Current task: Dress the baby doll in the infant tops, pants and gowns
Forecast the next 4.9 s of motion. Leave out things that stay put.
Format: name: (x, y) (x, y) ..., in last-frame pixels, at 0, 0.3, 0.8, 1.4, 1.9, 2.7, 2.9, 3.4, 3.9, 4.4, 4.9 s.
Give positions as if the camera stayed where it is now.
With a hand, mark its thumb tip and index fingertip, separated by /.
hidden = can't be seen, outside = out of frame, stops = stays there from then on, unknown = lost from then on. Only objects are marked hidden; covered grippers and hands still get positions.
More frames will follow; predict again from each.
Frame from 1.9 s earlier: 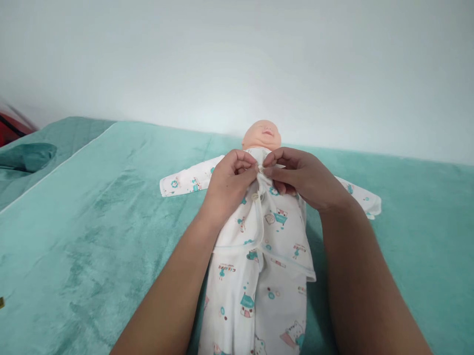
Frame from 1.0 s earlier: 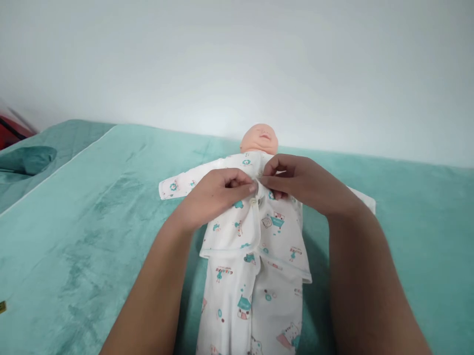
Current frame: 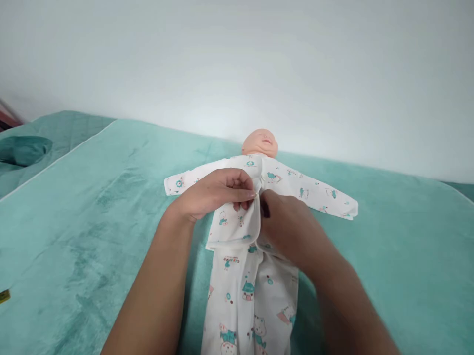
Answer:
white printed infant top: (258, 205) (258, 202) (262, 203) (261, 205) (262, 204) (264, 204) (263, 205) (266, 205) (266, 220) (260, 242) (260, 256)
left hand: (257, 195)/(253, 198) (258, 196)/(255, 198) (267, 197)/(264, 199) (268, 197)/(260, 197) (266, 201)/(263, 197) (261, 200)/(263, 192) (261, 199)/(264, 191) (264, 196)/(259, 192) (229, 203)/(231, 206) (213, 256)/(218, 251) (204, 256)/(209, 254)
right hand: (261, 214)/(264, 219) (267, 207)/(275, 216) (268, 199)/(274, 215) (265, 204)/(269, 205) (260, 209)/(267, 202) (262, 208)/(267, 203) (264, 202)/(269, 202) (266, 201)/(266, 197) (267, 218)/(265, 222) (294, 273)/(290, 265) (304, 288)/(309, 295)

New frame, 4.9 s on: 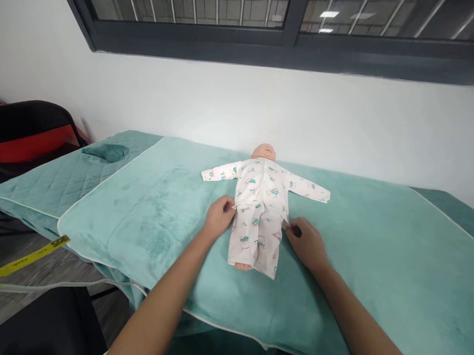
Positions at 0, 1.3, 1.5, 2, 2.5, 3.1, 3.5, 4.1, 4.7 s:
white printed infant pants: (256, 239) (256, 239) (256, 239) (256, 239) (257, 236) (263, 229) (263, 235) (262, 238) (261, 232)
left hand: (229, 209)/(232, 208) (212, 174)/(216, 165) (215, 172)/(215, 168) (229, 213)/(236, 201) (239, 249)/(243, 241) (239, 262)/(247, 247) (249, 264)/(255, 251) (248, 269)/(251, 255) (239, 265)/(240, 258)
right hand: (289, 227)/(293, 233) (312, 187)/(318, 179) (308, 189)/(310, 184) (283, 222)/(285, 218) (273, 266)/(278, 255) (277, 267)/(276, 259) (285, 281)/(277, 268) (284, 291)/(281, 288) (255, 270)/(254, 278)

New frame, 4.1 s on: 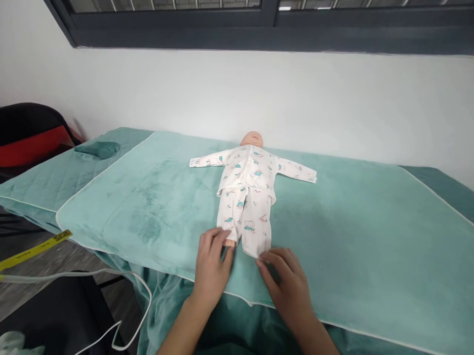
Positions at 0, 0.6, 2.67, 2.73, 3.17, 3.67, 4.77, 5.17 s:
cream infant gown with pale print: (15, 345) hidden (199, 308) (217, 287) (324, 211) (339, 209) stops
left hand: (229, 246)/(231, 233) (221, 242)/(222, 236) (180, 321)/(172, 279) (198, 296)/(191, 256) (222, 212)/(223, 203) (242, 149)/(249, 145) (242, 156)/(252, 152) (242, 155)/(252, 152)
right hand: (261, 262)/(257, 259) (235, 245)/(233, 252) unknown

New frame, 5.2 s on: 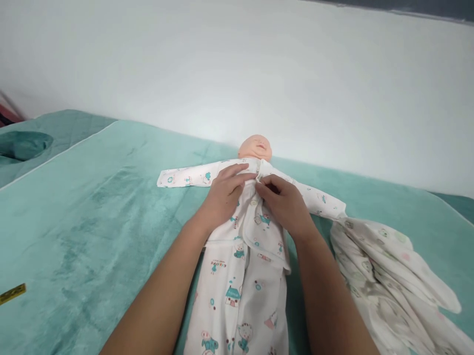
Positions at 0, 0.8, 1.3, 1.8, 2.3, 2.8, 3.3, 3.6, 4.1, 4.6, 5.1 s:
left hand: (241, 183)/(258, 177) (243, 185)/(255, 183) (246, 204)/(253, 199) (248, 209)/(254, 204) (250, 204)/(255, 203) (251, 203)/(258, 208) (259, 210)/(253, 206) (252, 208)/(248, 207) (245, 191)/(244, 186) (241, 197)/(246, 189) (242, 192)/(248, 188)
right hand: (258, 185)/(262, 195) (261, 182)/(261, 185) (244, 216)/(260, 228) (260, 221)/(264, 229) (262, 208)/(258, 210) (263, 205)/(260, 210) (263, 205)/(261, 208) (264, 204)/(263, 208) (276, 203)/(278, 204) stops

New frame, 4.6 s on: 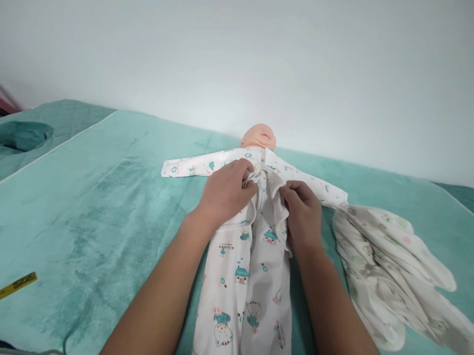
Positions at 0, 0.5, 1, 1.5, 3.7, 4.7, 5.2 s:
white printed infant top: (254, 187) (254, 187) (255, 187) (255, 188) (297, 192) (292, 190) (209, 192)
left hand: (246, 185)/(251, 178) (248, 180)/(253, 176) (244, 176)/(249, 172) (244, 180)/(250, 173) (168, 172)/(178, 156) (202, 157)/(204, 149) (204, 155)/(206, 153)
right hand: (281, 190)/(283, 193) (282, 190)/(282, 192) (282, 190)/(283, 192) (281, 190)/(283, 193) (344, 210)/(344, 212) (303, 173)/(293, 167) (209, 161)/(210, 164)

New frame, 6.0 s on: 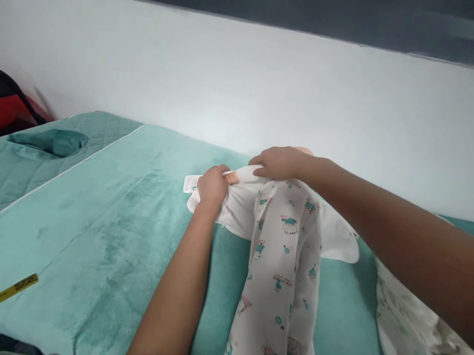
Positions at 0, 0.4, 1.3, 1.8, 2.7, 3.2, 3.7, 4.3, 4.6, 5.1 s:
baby doll: (289, 197) (281, 202) (277, 200) (271, 196) (255, 189) (256, 192) (261, 194) stops
white printed infant top: (238, 208) (235, 209) (333, 230) (343, 232) (335, 226) (342, 234) stops
white printed infant pants: (281, 270) (281, 270) (281, 270) (281, 270) (281, 270) (281, 270) (281, 270) (267, 276) (267, 286) (269, 314)
left hand: (224, 177)/(229, 173) (228, 181)/(237, 173) (237, 185)/(247, 171) (307, 206)/(303, 197) (282, 183)/(285, 173) (297, 200)/(299, 192) (254, 187)/(249, 178) (266, 194)/(248, 205) (252, 221)/(241, 211) (235, 234)/(224, 237)
right hand: (256, 173)/(252, 171) (242, 177)/(237, 171) (320, 202)/(314, 192) (320, 200)/(313, 191) (339, 207)/(338, 196) (333, 193)/(327, 187) (286, 203)/(281, 189) (291, 203)/(304, 212) (290, 217)/(302, 225) (293, 239)/(299, 247)

